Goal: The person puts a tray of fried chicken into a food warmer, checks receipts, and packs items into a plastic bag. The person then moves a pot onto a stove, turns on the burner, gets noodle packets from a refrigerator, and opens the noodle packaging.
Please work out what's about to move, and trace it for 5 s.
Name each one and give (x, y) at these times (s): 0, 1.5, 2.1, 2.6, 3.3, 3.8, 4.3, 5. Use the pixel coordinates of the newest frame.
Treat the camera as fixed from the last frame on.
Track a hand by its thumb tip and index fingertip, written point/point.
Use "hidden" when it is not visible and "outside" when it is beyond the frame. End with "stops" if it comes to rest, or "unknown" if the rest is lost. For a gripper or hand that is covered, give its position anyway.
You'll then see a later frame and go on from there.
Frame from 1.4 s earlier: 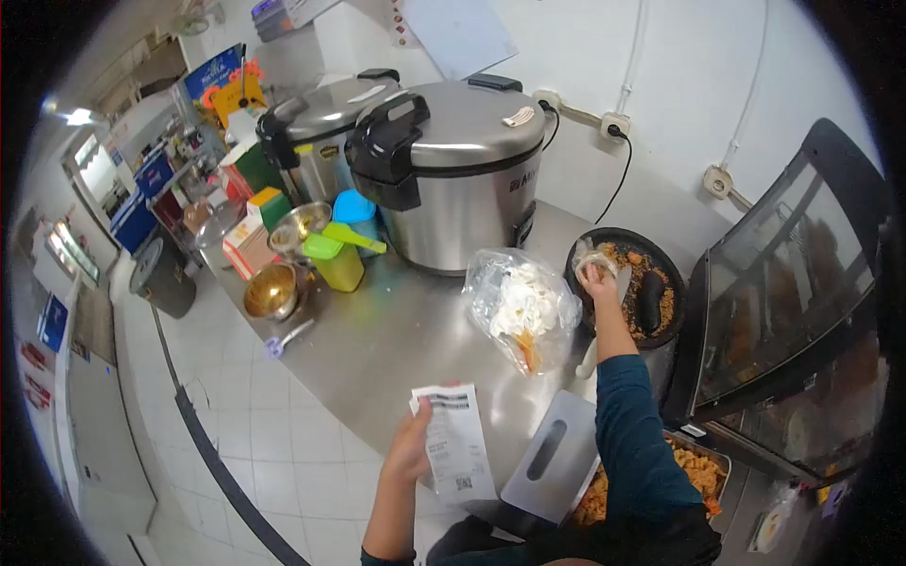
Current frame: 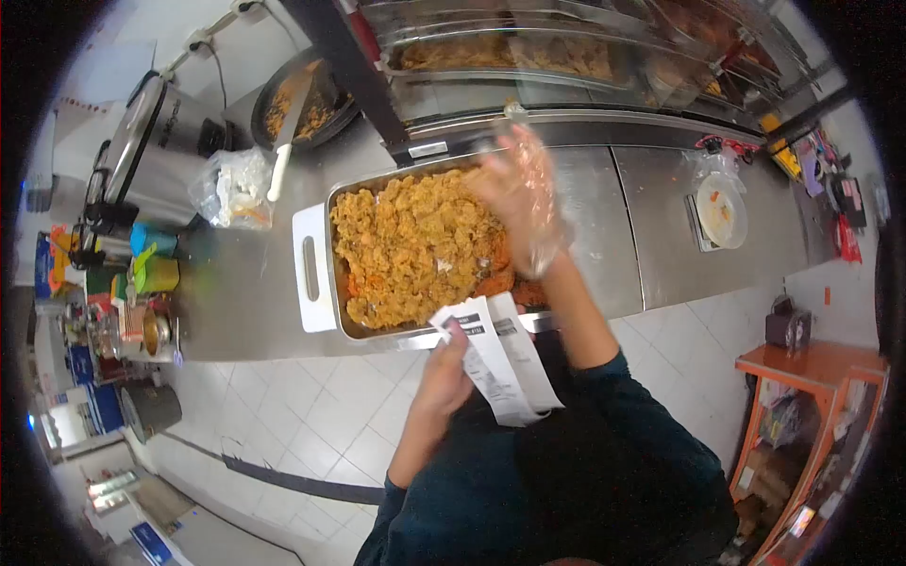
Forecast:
white paper receipts: (498, 357) (330, 330) (332, 325) (336, 326) (341, 331) stops
golden fried chicken piece: hidden (483, 160) (495, 170) (491, 166) (437, 189) (399, 193) (478, 187) hidden
left hand: (456, 321)/(502, 307) (278, 325)/(296, 306) (280, 320)/(298, 302) (284, 318)/(302, 300) unknown
right hand: (490, 174)/(493, 150) (494, 185)/(485, 164) (485, 166)/(478, 160) (501, 147)/(477, 146) (481, 145)/(442, 148) (405, 183)/(405, 138) (474, 171)/(484, 130) (487, 169)/(496, 136)

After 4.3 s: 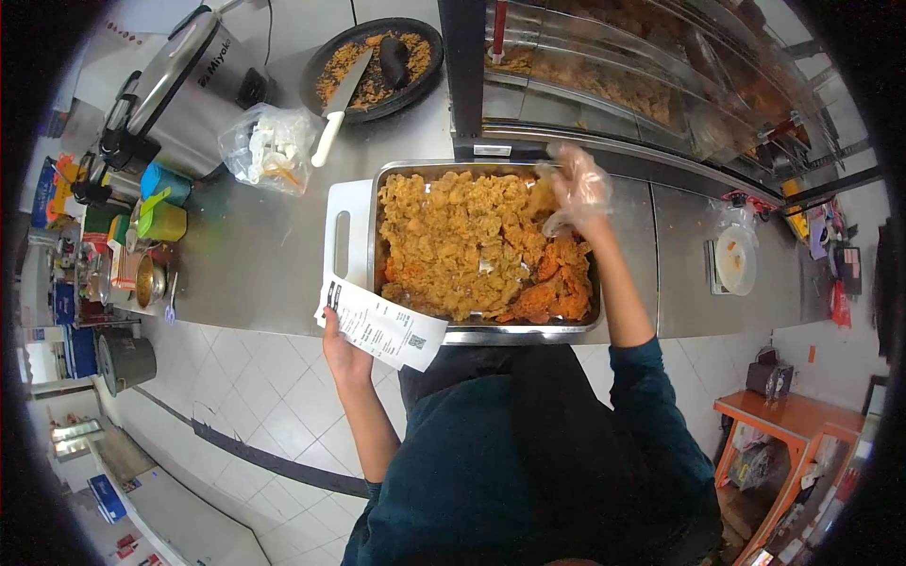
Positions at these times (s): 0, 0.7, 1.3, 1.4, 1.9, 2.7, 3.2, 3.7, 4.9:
white paper receipts: (381, 323) (380, 322) (381, 319) (385, 315) (390, 317) (388, 319) (389, 321) (411, 299) (483, 282)
golden fried chicken piece: hidden (578, 188) (544, 168) (513, 195) (516, 195) (516, 195) hidden hidden hidden
left hand: (326, 308)/(346, 290) (326, 307)/(345, 290) (329, 301)/(348, 287) (333, 298)/(351, 283) (342, 298)/(358, 285) (339, 302)/(356, 288) (340, 301)/(358, 288) (360, 273)/(387, 261) (470, 255)/(464, 238)
right hand: (542, 182)/(558, 146) (567, 185)/(576, 156) (533, 187)/(528, 149) (508, 211)/(504, 158) (567, 213)/(548, 189) (582, 207)/(570, 172) (558, 181)/(558, 154) (581, 273)/(558, 236) (564, 243)/(576, 226)

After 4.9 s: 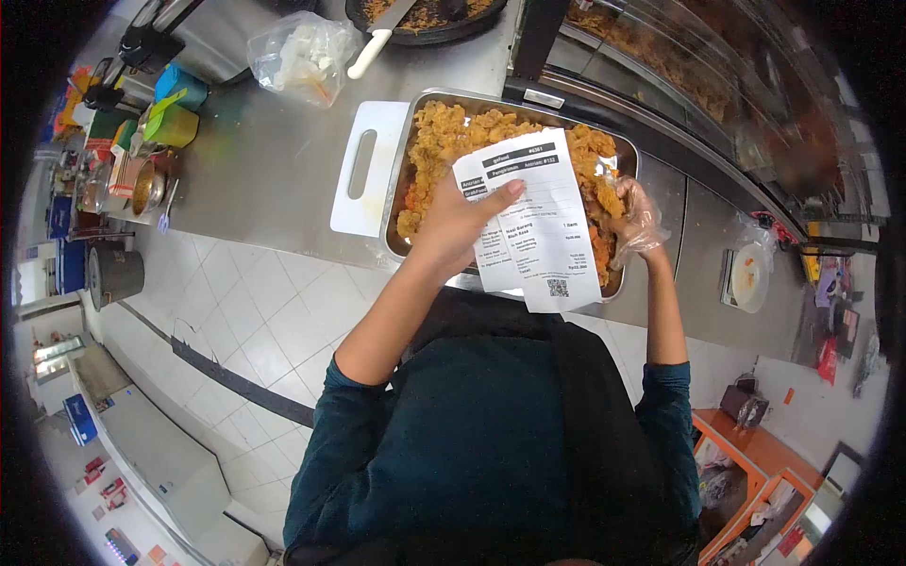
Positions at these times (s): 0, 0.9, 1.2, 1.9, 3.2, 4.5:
white paper receipts: (531, 219) (404, 228) (393, 228) (399, 230) (378, 235) (340, 238)
orange spicy fried chicken piece: hidden (563, 258) (563, 258) (563, 236) (466, 195) (466, 195)
left hand: (525, 187)/(517, 169) (368, 196)/(378, 188) (359, 200)/(370, 192) (366, 203)/(373, 195) (342, 218)/(351, 208) (306, 224)/(316, 214)
right hand: (602, 207)/(618, 193) (587, 185)/(604, 153) (600, 229)/(609, 191) (594, 229)/(592, 216) (583, 233)/(595, 194) (439, 177)/(438, 143)

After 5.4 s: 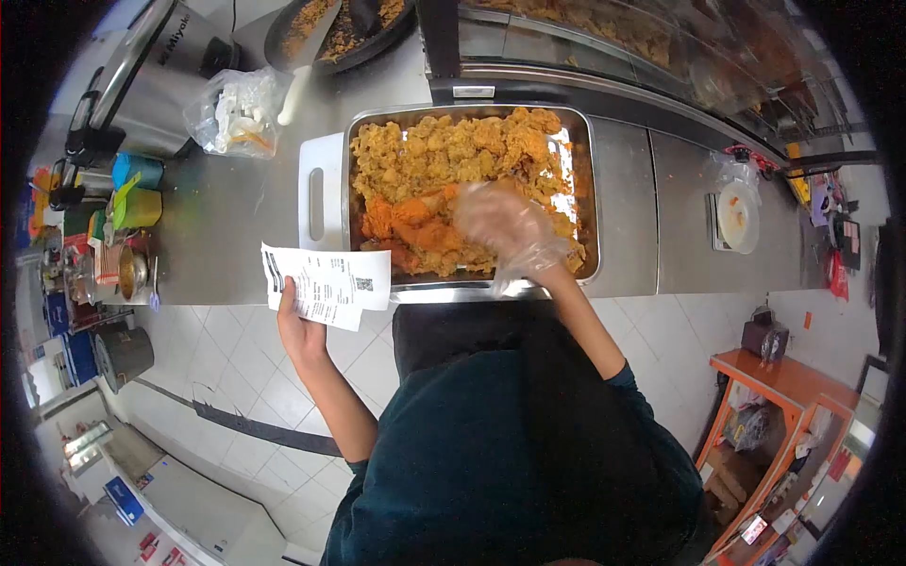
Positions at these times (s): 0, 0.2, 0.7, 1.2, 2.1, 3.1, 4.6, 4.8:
white paper receipts: (327, 283) (313, 293) (313, 296) (312, 285) (304, 297) (315, 288) (315, 285) (316, 273)
golden fried chicken wing: hidden hidden (530, 123) (526, 124) (504, 114) stops
golden fried chicken piece: hidden hidden hidden hidden (557, 140) (579, 132) (582, 128) (594, 133)
left hand: (288, 281)/(295, 267) (276, 293)/(284, 280) (279, 294)/(286, 280) (275, 285)/(282, 271) (271, 299)/(276, 283) (281, 287)/(289, 275) (280, 285)/(288, 272) (281, 272)/(290, 259)
right hand: (490, 224)/(488, 199) (517, 141)/(522, 116) (585, 186)/(582, 169) (528, 130)/(548, 99) (556, 153)/(558, 133) (595, 133)/(588, 131) (590, 114)/(581, 103) (602, 118)/(592, 109)

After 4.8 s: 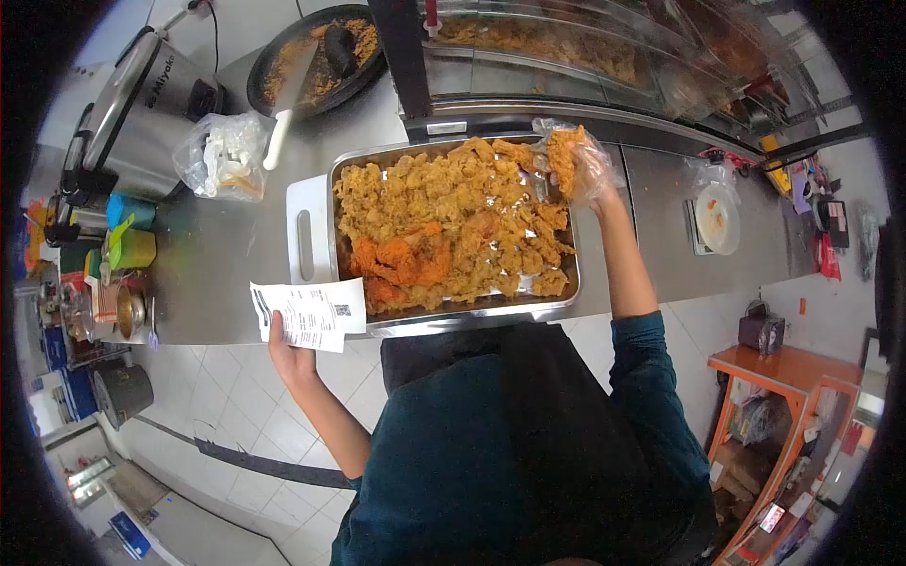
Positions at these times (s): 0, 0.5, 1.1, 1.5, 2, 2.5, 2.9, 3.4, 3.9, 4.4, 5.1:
white paper receipts: (309, 313) (309, 317) (310, 321) (313, 315) (317, 317) (319, 334) (315, 333) (314, 332) (231, 293) (217, 255) (319, 137)
golden fried chicken piece: (563, 158) (549, 184) (576, 189) (567, 204) (546, 213) (577, 197) (557, 183) (532, 165) hidden hidden hidden
right hand: (570, 143)/(561, 134) (548, 188)/(551, 168) (558, 197)/(565, 177) (546, 222)/(557, 198) (529, 242)/(537, 197) (560, 223)/(567, 196) (535, 202)/(555, 165) (529, 169)/(533, 150) (484, 172)/(481, 150) (517, 222)/(512, 209) (533, 139)/(525, 148)

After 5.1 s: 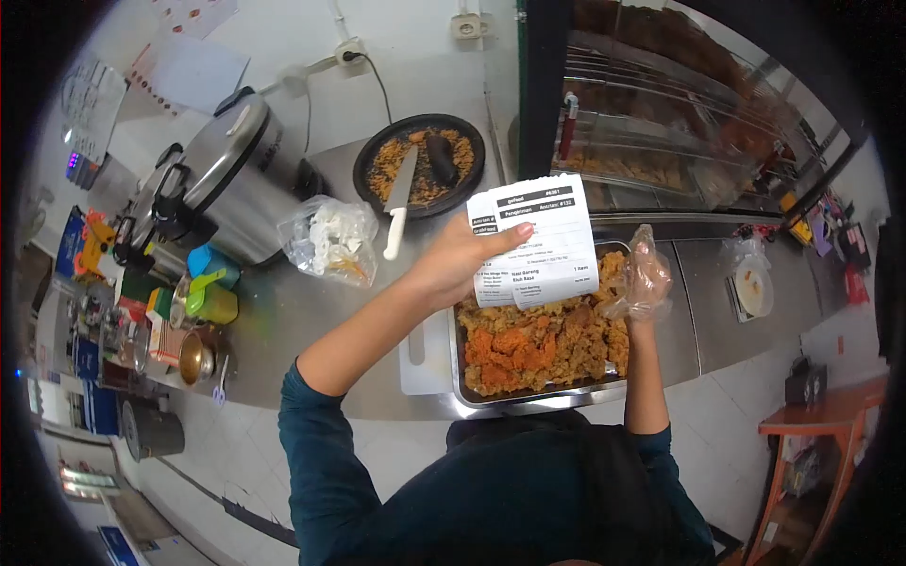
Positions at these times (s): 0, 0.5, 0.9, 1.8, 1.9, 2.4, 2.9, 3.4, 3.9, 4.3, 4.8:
white paper receipts: (535, 241) (591, 224) (602, 222) (638, 225) (636, 225) (619, 225) (621, 199) (667, 156) (735, 108) outside hidden
left hand: (531, 229)/(534, 215) (603, 212)/(597, 200) (623, 205)/(608, 198) (655, 204)/(631, 189) (656, 207)/(629, 191) (642, 201)/(615, 185) (632, 175)/(617, 167) (675, 129)/(654, 130) (742, 97)/(719, 88) unknown
right hand: (635, 247)/(628, 254) (648, 266)/(645, 274) (637, 277)/(636, 275) (621, 283)/(623, 297) (618, 282)/(620, 298) (612, 291)/(613, 305) (635, 297)/(634, 308) (647, 299)/(643, 314) (643, 309)/(638, 323) (653, 302)/(645, 315) (643, 298)/(638, 307)

